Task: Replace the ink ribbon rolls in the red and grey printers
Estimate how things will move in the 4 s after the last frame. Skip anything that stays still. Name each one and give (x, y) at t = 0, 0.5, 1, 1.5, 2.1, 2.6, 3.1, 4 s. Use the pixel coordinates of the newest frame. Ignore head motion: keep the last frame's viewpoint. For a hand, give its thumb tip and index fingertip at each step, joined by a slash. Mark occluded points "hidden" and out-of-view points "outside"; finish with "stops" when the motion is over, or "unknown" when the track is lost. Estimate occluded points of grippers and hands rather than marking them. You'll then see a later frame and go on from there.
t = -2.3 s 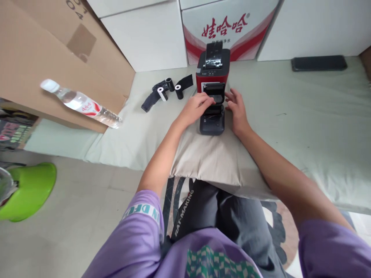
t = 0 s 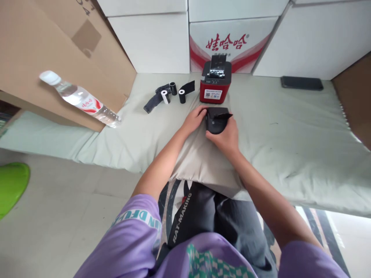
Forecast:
small grey printer: (217, 121) (233, 105) (249, 88) stops
red printer with black lid: (216, 82) (216, 82) (216, 81) (220, 104) stops
left hand: (206, 109)/(210, 108) (207, 115)/(210, 113) (207, 74)/(211, 68) (208, 103)/(207, 87) (202, 108)/(205, 94) (203, 108)/(204, 97) (202, 101)/(206, 94) unknown

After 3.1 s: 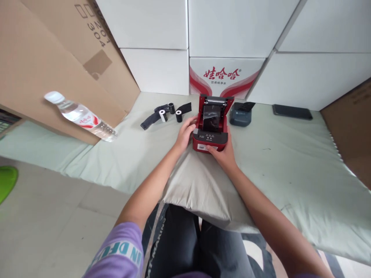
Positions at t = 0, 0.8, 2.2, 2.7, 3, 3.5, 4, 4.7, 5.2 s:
black ink ribbon roll: (212, 122) hidden (169, 96) (168, 101) (169, 101) (162, 102) (163, 102) (164, 101) (168, 101)

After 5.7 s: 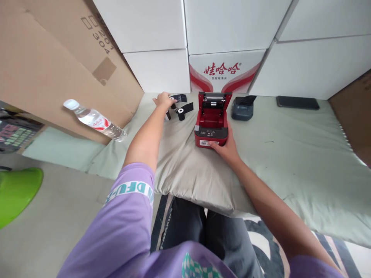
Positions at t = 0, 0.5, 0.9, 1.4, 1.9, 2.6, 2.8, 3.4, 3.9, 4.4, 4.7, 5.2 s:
black ink ribbon roll: (181, 114) (181, 114) (181, 114) (181, 112) (176, 105) (211, 108) (208, 118) (215, 125) (216, 125) (215, 121) (213, 125) hidden
left hand: (175, 99)/(171, 96) (175, 115)/(180, 110) (176, 109)/(176, 103) (184, 110)/(180, 105) (181, 106)/(178, 98) (208, 109)/(213, 104) (209, 118)/(212, 116) (211, 126)/(214, 127) (214, 128)/(206, 129) (216, 123)/(211, 125) (218, 94)/(216, 99) (223, 100)/(214, 115)

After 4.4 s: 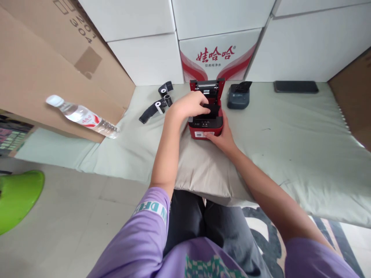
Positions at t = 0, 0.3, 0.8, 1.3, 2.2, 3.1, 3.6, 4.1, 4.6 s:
left hand: (209, 112)/(204, 115) (209, 80)/(208, 86) (215, 87)/(207, 104) (214, 112)/(207, 114) (206, 105)/(199, 107) (203, 111)/(207, 105) (209, 110)/(214, 110) (215, 107)/(214, 109) (227, 99)/(215, 111)

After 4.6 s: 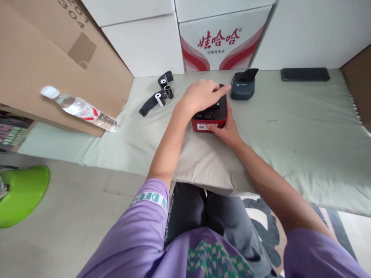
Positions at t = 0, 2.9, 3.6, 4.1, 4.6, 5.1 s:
small grey printer: (243, 86) (220, 108) (213, 115) (205, 123) stops
red printer with black lid: (210, 110) (211, 77) stops
left hand: (233, 87)/(218, 101) (204, 104)/(210, 107) (200, 106)/(205, 104) (193, 114)/(200, 114) (194, 115)/(198, 112) (195, 117)/(198, 111)
right hand: (206, 127)/(222, 97) (211, 119)/(230, 100) (204, 125)/(225, 105) (197, 135)/(217, 109) (206, 144)/(211, 103) (207, 142)/(213, 101)

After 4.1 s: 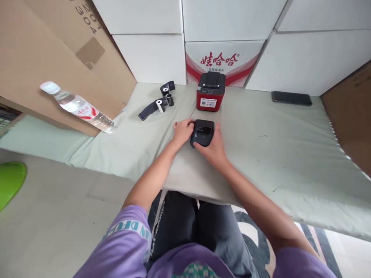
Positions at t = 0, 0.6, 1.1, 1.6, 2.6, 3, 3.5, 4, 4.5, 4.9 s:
left hand: (191, 123)/(198, 123) (193, 124)/(196, 122) (193, 126)/(196, 120) (193, 126)/(196, 121) (191, 119)/(198, 120) (192, 119)/(200, 121) (194, 118)/(201, 123) (196, 118)/(199, 126) (196, 116)/(199, 115) (204, 119)/(199, 123)
right hand: (195, 143)/(215, 120) (203, 153)/(210, 114) (204, 151)/(211, 113) (203, 144)/(213, 113) (215, 122)/(217, 126) (214, 126)/(211, 125) (213, 120)/(217, 124) (214, 119)/(214, 111) (218, 117)/(216, 115) (218, 118)/(217, 116)

